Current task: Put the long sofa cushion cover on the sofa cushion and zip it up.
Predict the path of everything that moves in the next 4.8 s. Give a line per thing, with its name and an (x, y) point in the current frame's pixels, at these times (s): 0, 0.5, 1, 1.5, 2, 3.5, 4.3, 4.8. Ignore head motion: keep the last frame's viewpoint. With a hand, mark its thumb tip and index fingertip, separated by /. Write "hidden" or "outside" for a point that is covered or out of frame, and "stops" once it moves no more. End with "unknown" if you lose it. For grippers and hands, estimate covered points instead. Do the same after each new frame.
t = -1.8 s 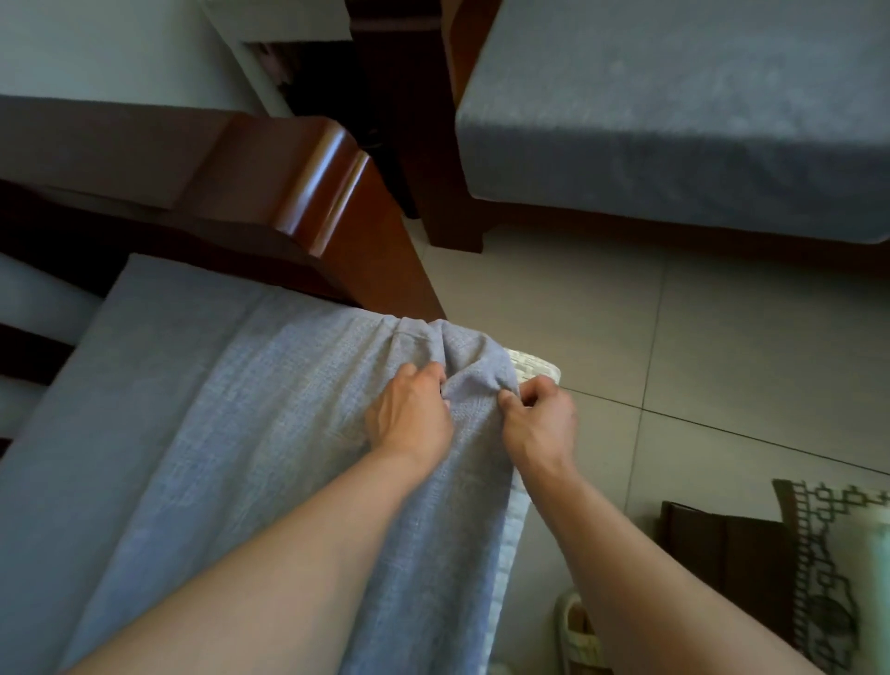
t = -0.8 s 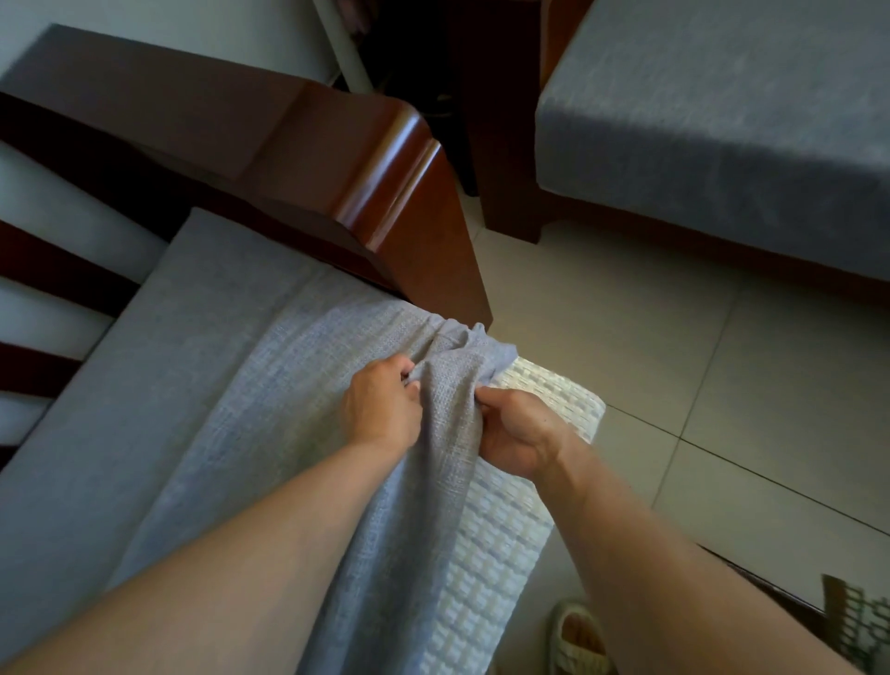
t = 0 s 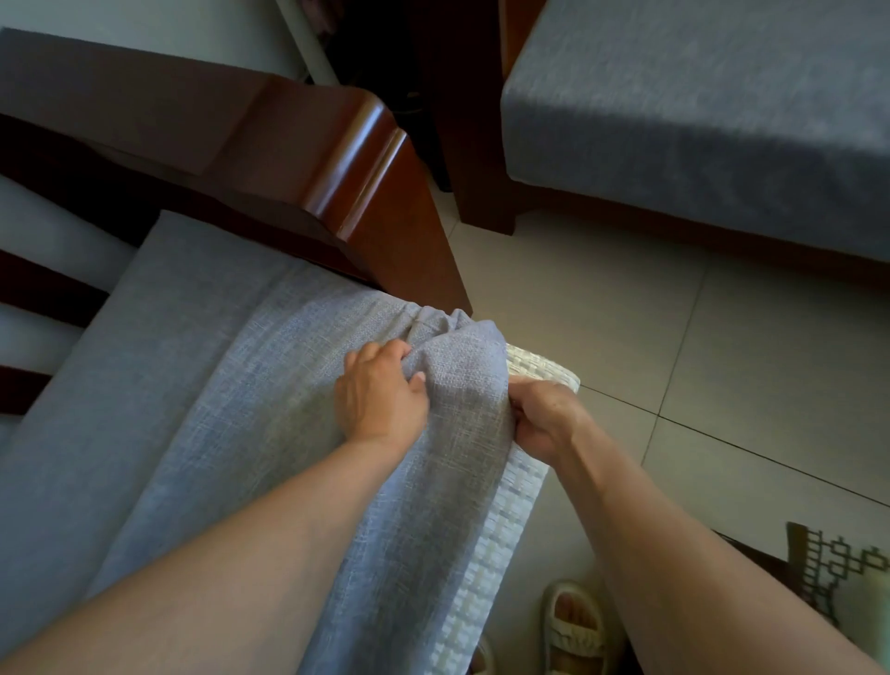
long grey-blue sofa cushion cover: (243, 404) (300, 399) (347, 390) (347, 389) (378, 396) (315, 490) (258, 611) outside
left hand: (418, 361)/(407, 346) (485, 377)/(486, 379) (576, 380)/(566, 360) (548, 397)/(546, 391) (581, 397)/(580, 378) (518, 580)/(537, 510) outside outside
right hand: (492, 404)/(478, 398) (576, 374)/(572, 394) (577, 387)/(571, 410) (559, 376)/(578, 392) (561, 387)/(560, 412) (518, 549)/(490, 567) (484, 673)/outside outside

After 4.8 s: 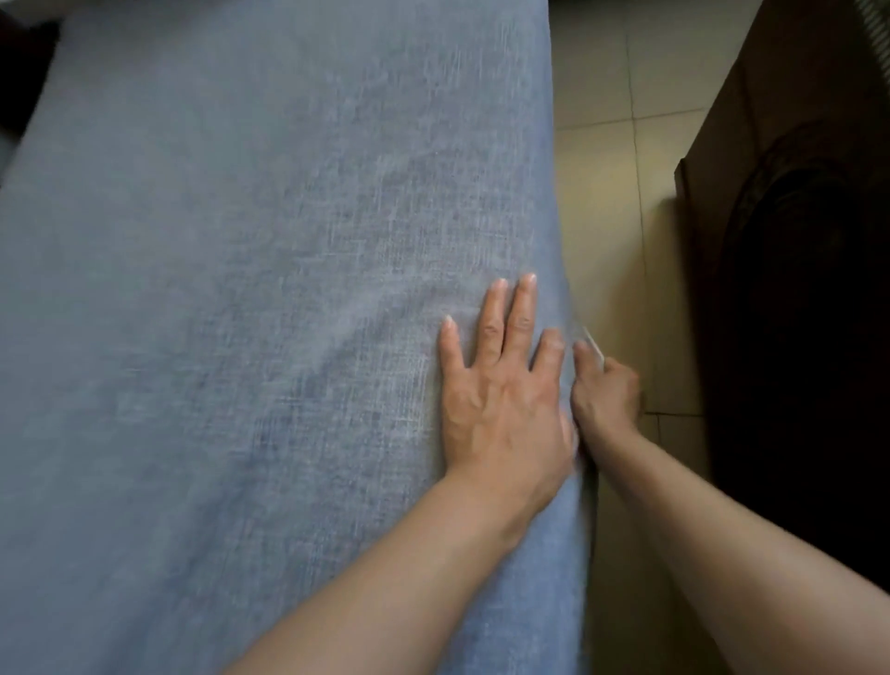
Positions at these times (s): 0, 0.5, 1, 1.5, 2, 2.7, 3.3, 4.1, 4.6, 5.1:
long grey-blue sofa cushion cover: (278, 327) (261, 438) (239, 587) outside outside outside outside outside outside hidden
left hand: (568, 391)/(559, 308) (552, 528)/(551, 422) outside/(556, 628) outside outside outside outside outside unknown
right hand: (587, 339)/(580, 370) (563, 474)/(533, 507) (582, 587)/(560, 597) outside outside outside outside outside outside outside

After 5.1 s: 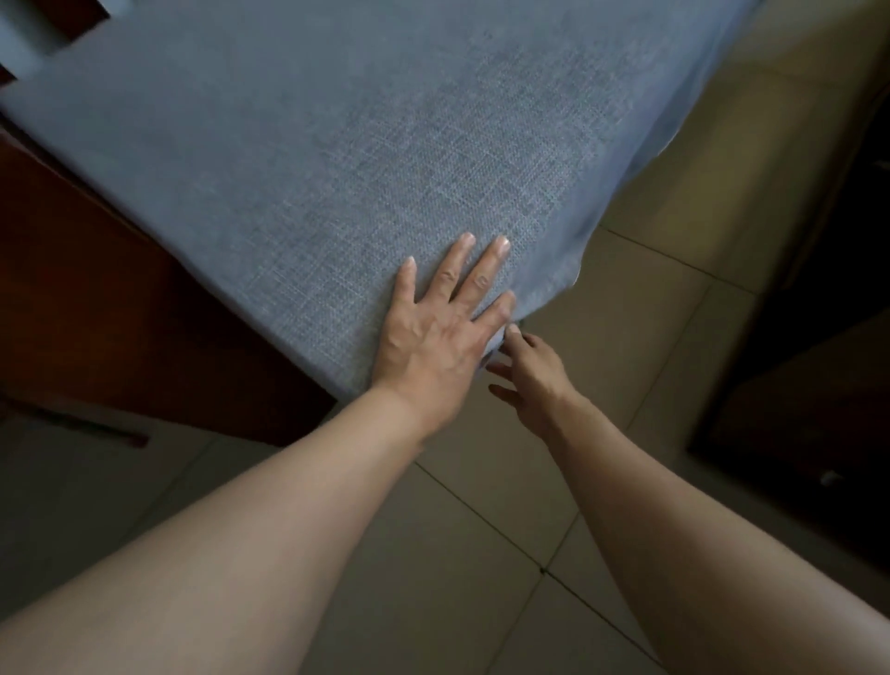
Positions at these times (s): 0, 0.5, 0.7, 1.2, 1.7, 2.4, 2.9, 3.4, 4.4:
long grey-blue sofa cushion cover: (375, 139) (463, 156) (473, 176) (464, 171) (467, 176) (497, 142) (490, 137) (469, 126) (469, 115)
left hand: (482, 357)/(519, 275) (491, 353)/(516, 285) (481, 390)/(504, 326) (458, 399)/(454, 351) (420, 422)/(441, 367) (491, 381)/(512, 336) (506, 362)/(487, 341) (492, 346)/(469, 328) (458, 311)/(473, 276)
right hand: (506, 322)/(494, 330) (500, 316)/(482, 348) (472, 345)/(444, 365) (469, 375)/(468, 365) (444, 369)/(443, 358) (514, 332)/(519, 300) (540, 297)/(525, 310) (580, 217)/(572, 224) (520, 261)/(508, 224)

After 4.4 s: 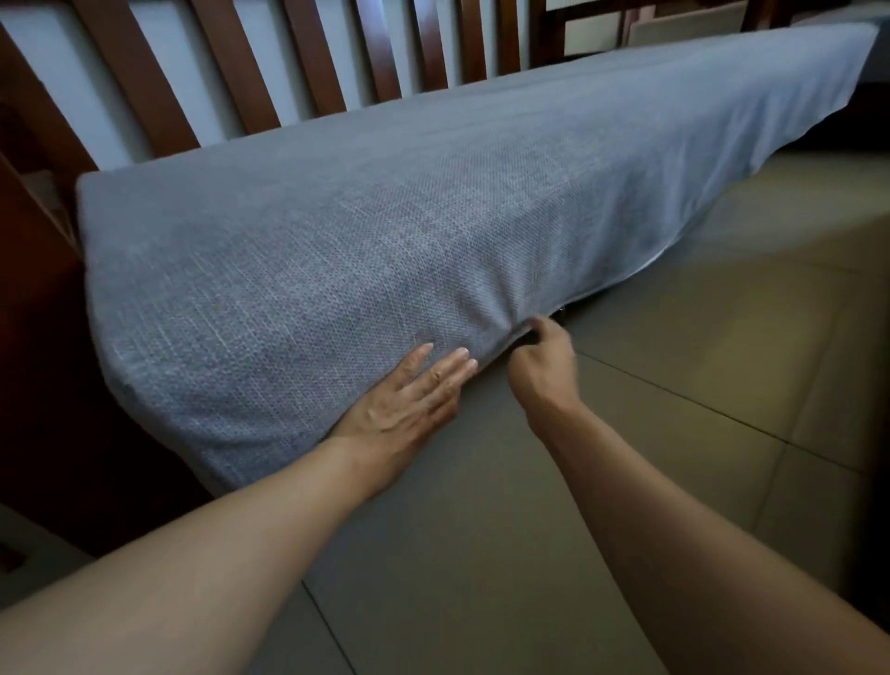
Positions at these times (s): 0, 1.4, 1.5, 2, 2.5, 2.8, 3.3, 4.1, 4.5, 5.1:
long grey-blue sofa cushion cover: (466, 188) (515, 99) (524, 116) (554, 125) (585, 121) (601, 113) (660, 93) (724, 68) (733, 63) (760, 56)
left hand: (433, 406)/(462, 372) (599, 203)/(618, 202) (623, 200)/(625, 209) (650, 200)/(643, 210) (673, 190)/(669, 200) (690, 188)/(698, 190) (739, 155)/(747, 153) (800, 110)/(799, 111) (812, 103)/(808, 107) (835, 84)/(834, 87)
right hand: (521, 357)/(509, 320) (602, 274)/(605, 273) (593, 299)/(605, 297) (551, 320)/(556, 311) (639, 283)/(627, 304) (677, 249)/(670, 270) (730, 216)/(719, 237) (782, 170)/(775, 188) (802, 158)/(793, 174) (825, 131)/(819, 146)

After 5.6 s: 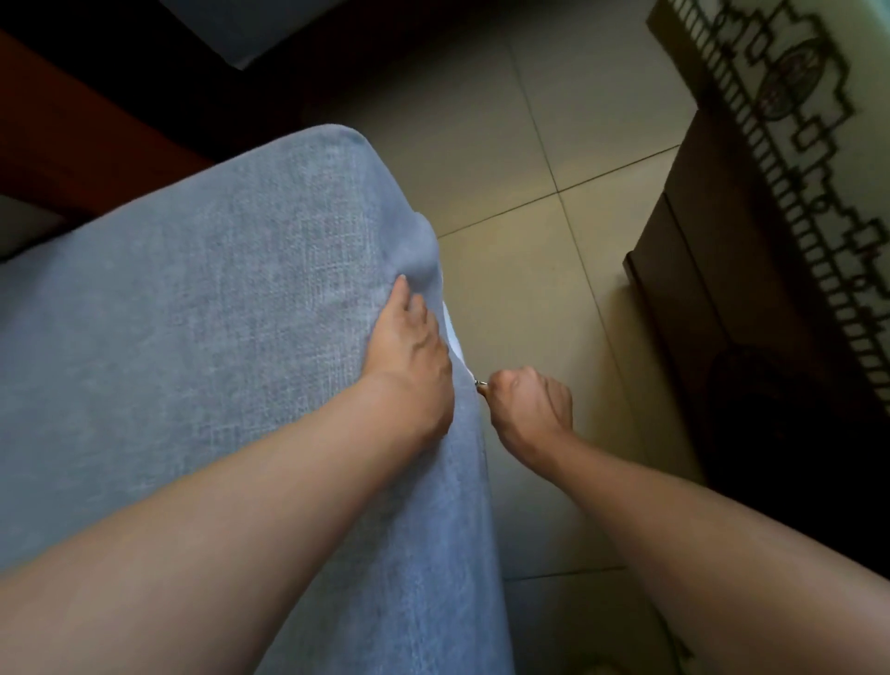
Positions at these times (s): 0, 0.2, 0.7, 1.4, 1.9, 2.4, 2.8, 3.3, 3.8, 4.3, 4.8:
long grey-blue sofa cushion cover: (243, 362) (242, 315) (210, 271) outside outside outside outside outside outside (232, 234) (310, 235)
left hand: (454, 382)/(431, 324) (441, 324)/(417, 276) (421, 213)/(396, 193) (277, 127)/(288, 143) (140, 231)/(124, 199) (123, 247)/(86, 238) (182, 232)/(116, 238) (259, 141)/(156, 177) (311, 147)/(192, 155) (294, 138)/(238, 172) (418, 202)/(373, 186)
right hand: (507, 380)/(516, 403) (505, 354)/(508, 365) (477, 237)/(472, 252) (371, 148)/(345, 132) (212, 137)/(201, 136) (162, 192)/(139, 195) (193, 178)/(134, 205) (263, 122)/(179, 180) (303, 132)/(222, 169) (327, 186)/(227, 171) (400, 210)/(335, 216)

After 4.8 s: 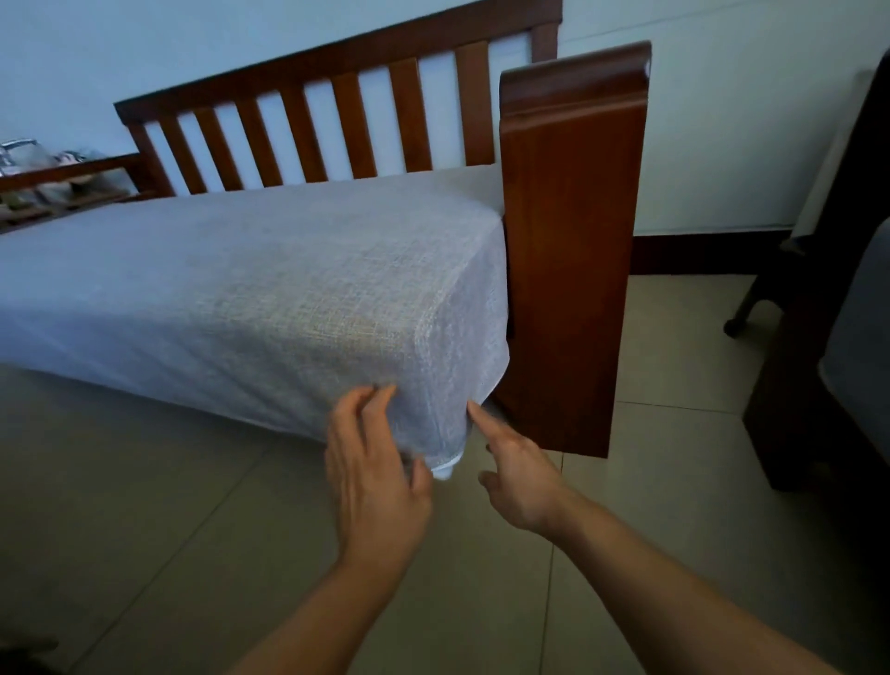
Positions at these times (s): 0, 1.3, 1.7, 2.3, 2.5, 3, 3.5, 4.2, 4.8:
long grey-blue sofa cushion cover: (278, 285) (274, 321) (276, 329) (285, 321) (290, 322) (280, 317) (303, 292) (333, 282) (337, 279)
left hand: (419, 461)/(395, 388) (417, 462)/(418, 476) (417, 464)/(417, 471) (450, 454)/(451, 461) (450, 455)/(451, 460) (439, 458)/(440, 468) (456, 456)/(450, 446) (495, 419)/(501, 396) (498, 416)/(495, 392)
right hand: (478, 472)/(467, 388) (415, 496)/(439, 473) (434, 487)/(434, 498) (460, 473)/(467, 492) (460, 477)/(468, 497) (484, 430)/(488, 441) (490, 432)/(490, 441) (509, 380)/(511, 388) (524, 356)/(525, 360)

